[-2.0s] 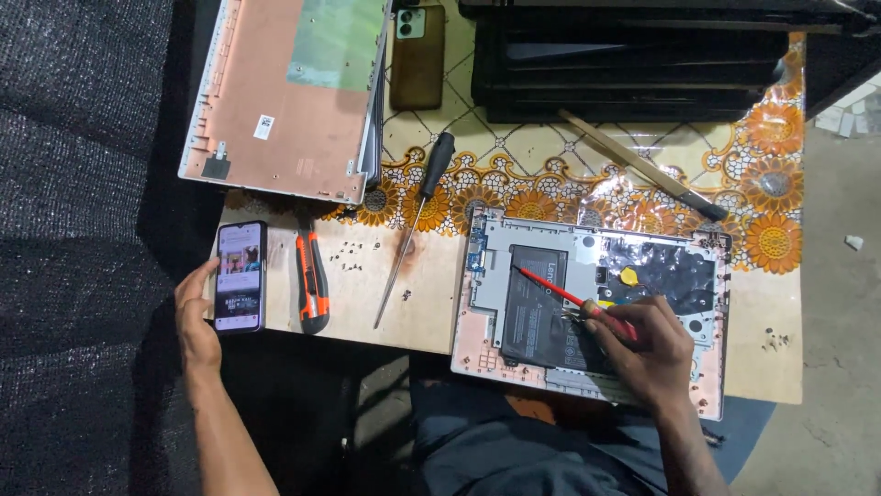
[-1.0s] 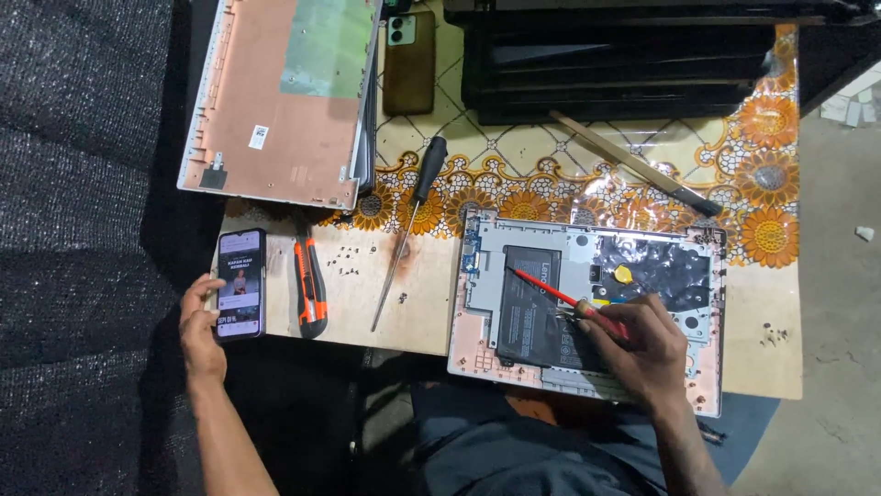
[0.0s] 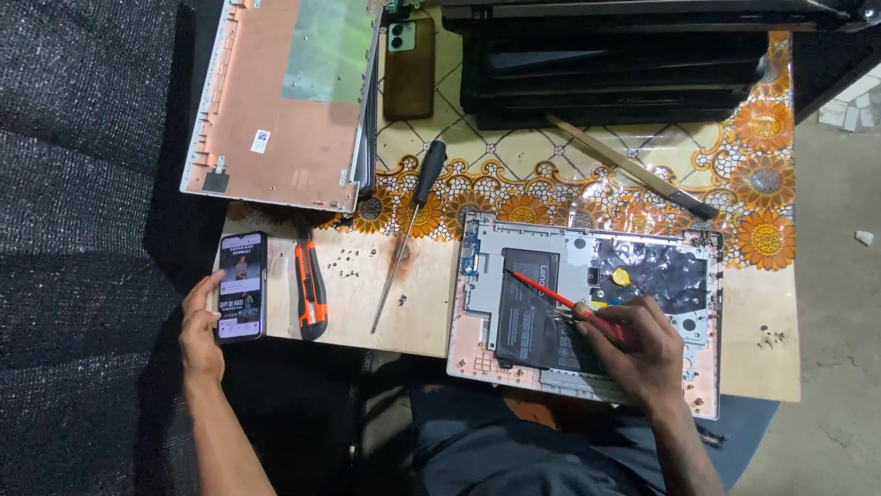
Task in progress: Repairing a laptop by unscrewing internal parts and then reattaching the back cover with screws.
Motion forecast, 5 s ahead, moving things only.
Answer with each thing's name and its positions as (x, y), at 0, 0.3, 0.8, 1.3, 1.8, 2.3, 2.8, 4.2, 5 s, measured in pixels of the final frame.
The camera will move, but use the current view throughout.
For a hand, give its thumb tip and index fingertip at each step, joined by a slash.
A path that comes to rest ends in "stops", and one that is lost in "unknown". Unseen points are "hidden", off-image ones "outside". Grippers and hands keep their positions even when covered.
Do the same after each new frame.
left hand: (217, 318)/(221, 273) (223, 321)/(211, 268) (223, 324)/(213, 272) (217, 329)/(222, 293) (218, 324)/(214, 273) (218, 325)/(225, 282) (220, 324)/(214, 276) (217, 327)/(223, 283) (220, 330)/(218, 287)

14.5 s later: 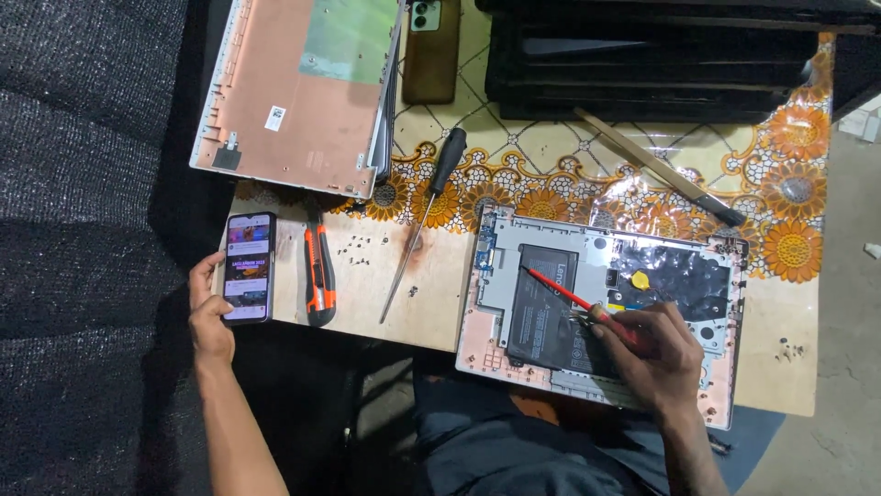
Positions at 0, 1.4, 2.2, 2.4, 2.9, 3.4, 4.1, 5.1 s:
red-handled screwdriver: (592, 309) (592, 309) (594, 309) (595, 310) (624, 311) (627, 309) (625, 306) (625, 302)
left hand: (227, 306)/(220, 257) (224, 311)/(223, 275) (237, 309)/(232, 248) (228, 304)/(206, 246) (240, 310)/(224, 287) (214, 258)/(208, 241) (219, 241)/(228, 235) (220, 244)/(230, 238)
right hand: (597, 333)/(622, 318) (597, 332)/(623, 317) (601, 328)/(619, 315) (602, 330)/(618, 317) (631, 330)/(658, 321) stops

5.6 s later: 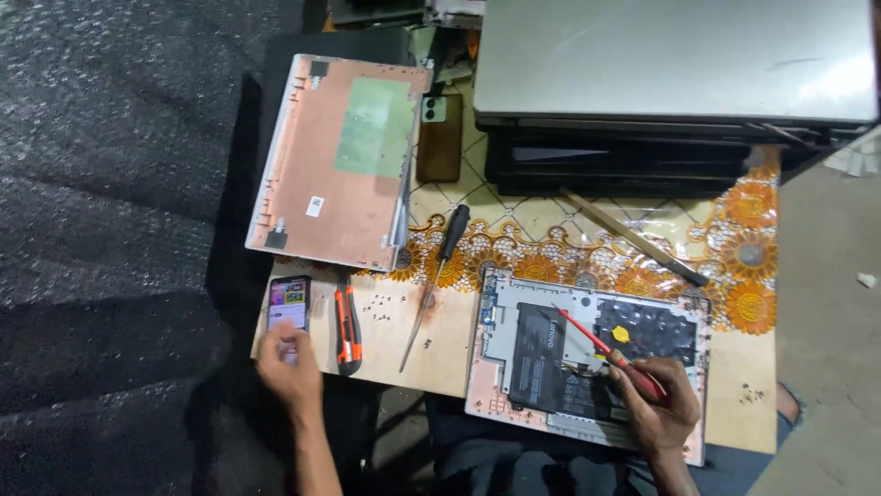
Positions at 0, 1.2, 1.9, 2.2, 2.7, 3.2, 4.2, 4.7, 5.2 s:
red-handled screwdriver: (613, 354) (541, 231) stops
left hand: (297, 335)/(295, 328) (529, 436)/(486, 360) (530, 431)/(490, 360) (540, 417)/(493, 356) (539, 417)/(492, 356) (573, 418)/(560, 360) (580, 413)/(576, 359) (588, 416)/(578, 361) (582, 421)/(586, 377)
right hand: (615, 371)/(636, 364) (564, 250)/(571, 236) (576, 378)/(579, 352) (578, 379)/(582, 370) (582, 378)/(591, 371) (631, 433)/(644, 388) (635, 434)/(637, 394) (679, 422)/(690, 400) (612, 378)/(612, 355)

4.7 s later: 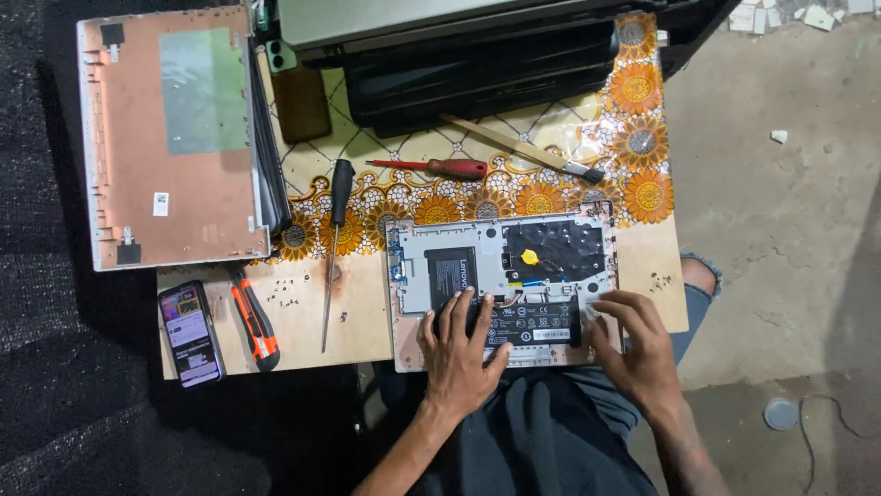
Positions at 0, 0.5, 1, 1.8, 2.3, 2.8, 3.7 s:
left hand: (509, 345)/(489, 295) (505, 351)/(501, 308) (510, 351)/(499, 302) (499, 349)/(489, 301) (417, 345)/(398, 317) (289, 289)/(287, 275) (235, 253)/(238, 260)
right hand: (590, 327)/(597, 304) (522, 303)/(518, 281) (520, 294)/(512, 274) (527, 294)/(522, 275) (618, 302)/(629, 281) (619, 289)/(621, 281) (618, 288)/(622, 279)

